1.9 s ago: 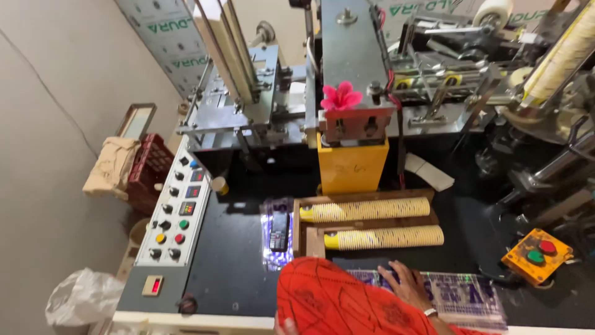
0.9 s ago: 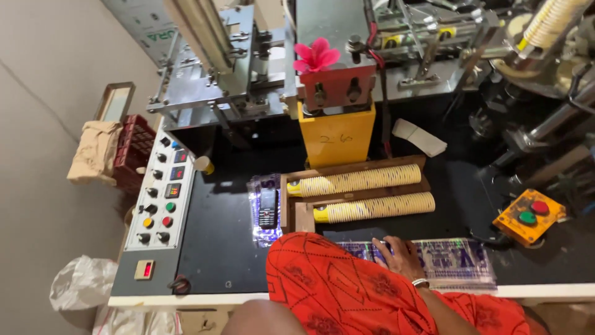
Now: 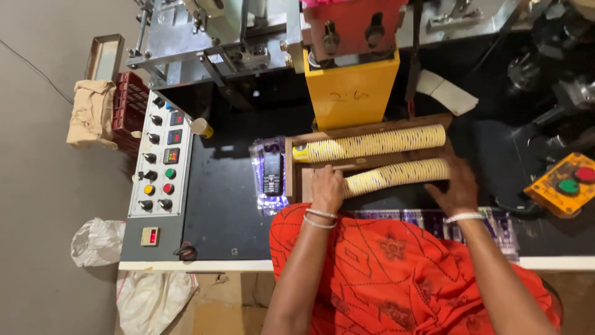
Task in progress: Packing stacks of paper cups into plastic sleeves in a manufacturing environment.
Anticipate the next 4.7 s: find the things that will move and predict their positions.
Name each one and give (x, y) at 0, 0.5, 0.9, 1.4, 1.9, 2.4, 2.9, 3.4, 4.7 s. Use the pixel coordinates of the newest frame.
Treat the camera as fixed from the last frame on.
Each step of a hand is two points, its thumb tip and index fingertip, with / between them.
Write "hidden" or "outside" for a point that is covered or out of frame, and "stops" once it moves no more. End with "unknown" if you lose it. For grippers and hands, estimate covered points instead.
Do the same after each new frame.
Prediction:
stack of yellow paper cups: (390, 176) (388, 219) (404, 285) outside outside outside outside (439, 326) (441, 323)
short stack of yellow paper cups: hidden hidden hidden hidden (505, 276) (550, 260) (591, 260) (566, 260) (566, 255)
left hand: (335, 179)/(335, 177) (342, 203)/(335, 175) (384, 242)/(419, 227) (427, 317)/(452, 282) (440, 329)/(451, 295) (437, 332)/(457, 294) (433, 324)/(458, 296) (431, 320)/(453, 298) (435, 327)/(454, 297)
right hand: (431, 181)/(452, 154) (429, 273)/(432, 240) outside/(394, 311) (552, 304)/(472, 201) (508, 318)/(484, 256) (533, 302)/(543, 212) (581, 293)/outside (521, 307)/(562, 207) (515, 307)/(541, 229)

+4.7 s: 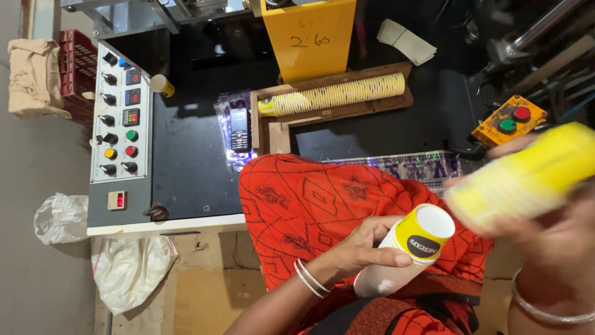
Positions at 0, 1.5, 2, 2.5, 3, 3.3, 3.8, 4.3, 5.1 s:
stack of yellow paper cups: (407, 251) (397, 251) (397, 246) (397, 248) (390, 256) (399, 250) (390, 255) (386, 257) (380, 252)
short stack of yellow paper cups: (525, 177) (514, 169) (524, 158) (518, 159) (481, 178) (520, 163) (495, 176) (432, 193) (403, 124)
left hand: (404, 262)/(422, 235) (398, 256)/(418, 232) (397, 249)/(416, 225) (398, 252)/(416, 232) (397, 251)/(415, 230) (398, 252)/(416, 234) (396, 254)/(415, 234) (393, 253)/(410, 237) (378, 240)/(399, 234)
right hand: (477, 231)/(504, 155) (470, 219)/(543, 148) (481, 208)/(528, 150) (460, 230)/(541, 145) (443, 233)/(514, 157) (455, 220)/(529, 141) (449, 231)/(520, 153) (418, 259)/(448, 185) (402, 174)/(391, 121)

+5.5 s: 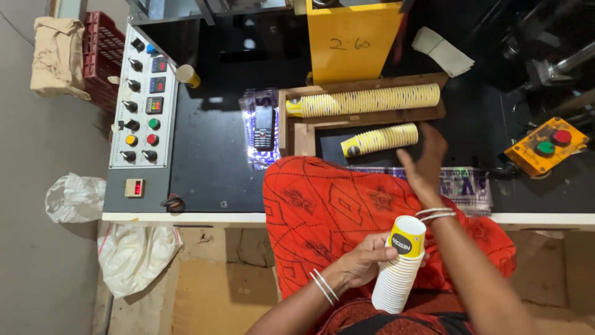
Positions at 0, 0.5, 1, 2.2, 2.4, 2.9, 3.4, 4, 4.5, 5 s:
stack of yellow paper cups: (400, 263) (401, 263) (406, 267) (409, 268) (405, 276) (403, 276) (407, 271) (400, 279) stops
short stack of yellow paper cups: (379, 140) (349, 136) (354, 132) stops
short stack of yellow paper cups: hidden hidden (454, 210) (488, 200) (429, 236) (445, 226) (489, 208) (424, 242) (473, 220) (473, 221)
left hand: (396, 252)/(418, 243) (396, 260)/(418, 240) (405, 262)/(421, 247) (406, 268)/(420, 256) (405, 268)/(419, 256) (405, 271)/(419, 257) (405, 272)/(418, 261) (404, 276)/(418, 263) (404, 280)/(416, 269) (403, 288)/(416, 273)
right hand: (398, 154)/(416, 128) (362, 159)/(387, 131) (476, 224)/(461, 187) (477, 226)/(479, 179) (431, 259)/(430, 209) (438, 245)/(447, 200) (473, 229)/(490, 181) (422, 266)/(438, 208) (459, 242)/(494, 195) (444, 253)/(475, 205)

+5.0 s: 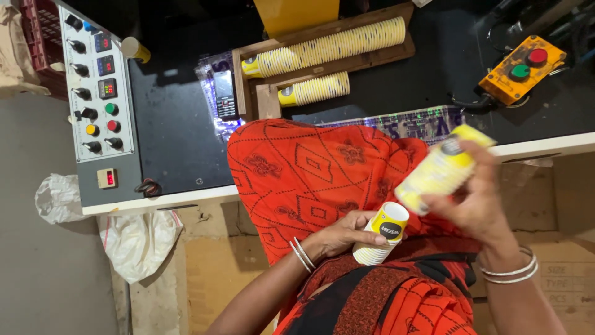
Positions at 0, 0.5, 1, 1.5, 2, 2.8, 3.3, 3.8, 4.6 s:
stack of yellow paper cups: (381, 234) (373, 243) (373, 243) (384, 237) (378, 236) (347, 118) (350, 120) stops
short stack of yellow paper cups: (443, 169) (394, 199) (410, 187) (441, 144) (393, 77) hidden hidden hidden hidden
left hand: (383, 244)/(397, 227) (381, 248)/(392, 231) (382, 251)/(392, 232) (387, 263)/(397, 236) (379, 251)/(388, 224) (351, 135)/(350, 103) (353, 142)/(351, 108) (353, 141)/(355, 104) (352, 142)/(348, 107)
right hand: (416, 205)/(445, 152) (386, 237)/(398, 181) (396, 226)/(422, 168) (412, 186)/(461, 122) (404, 96)/(393, 62) (397, 111)/(413, 81) (364, 121)/(383, 82) (362, 119)/(376, 89) (361, 125)/(395, 84)

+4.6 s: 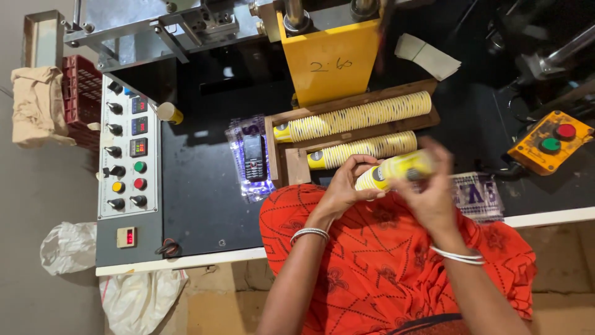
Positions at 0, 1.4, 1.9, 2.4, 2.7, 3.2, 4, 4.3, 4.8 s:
stack of yellow paper cups: (381, 177) (390, 182) (398, 181) (384, 179) (378, 178) (371, 171) (395, 160) (465, 140) (388, 130)
left hand: (381, 196)/(375, 163) (373, 193)/(366, 161) (380, 182)/(374, 173) (369, 167)/(376, 173) (372, 168)/(378, 172) (366, 165)/(373, 168) (365, 169)/(377, 171) (376, 184)/(379, 182) (377, 180)/(380, 177)
right hand: (391, 181)/(422, 144) (398, 178)/(437, 149) (388, 187)/(429, 158) (418, 171)/(478, 149) (396, 179)/(448, 153) (404, 174)/(458, 152) (381, 181)/(434, 150) (461, 162)/(470, 136) (421, 160)/(445, 134)

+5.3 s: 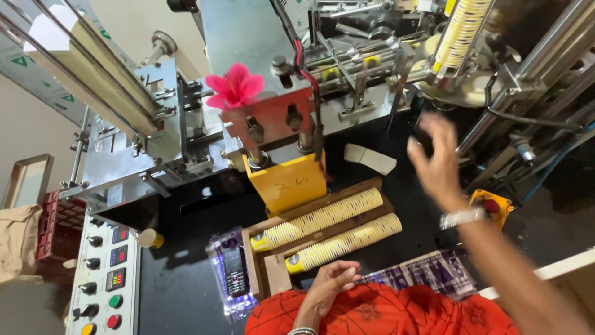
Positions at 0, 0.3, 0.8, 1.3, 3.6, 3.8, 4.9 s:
long stack of yellow paper cups: (462, 33) (477, 11) (471, 98) (464, 200) (362, 240) stops
short stack of yellow paper cups: hidden hidden hidden hidden (363, 186) (363, 186) (408, 188)
left hand: (354, 268)/(357, 266) (356, 266)/(359, 265) (353, 274)/(356, 273) (320, 261)/(321, 260) unknown
right hand: (410, 145)/(422, 123) outside (492, 12)/outside (376, 229)/(380, 215) (374, 210)/(380, 190) (374, 210)/(380, 189) (403, 208)/(415, 189)

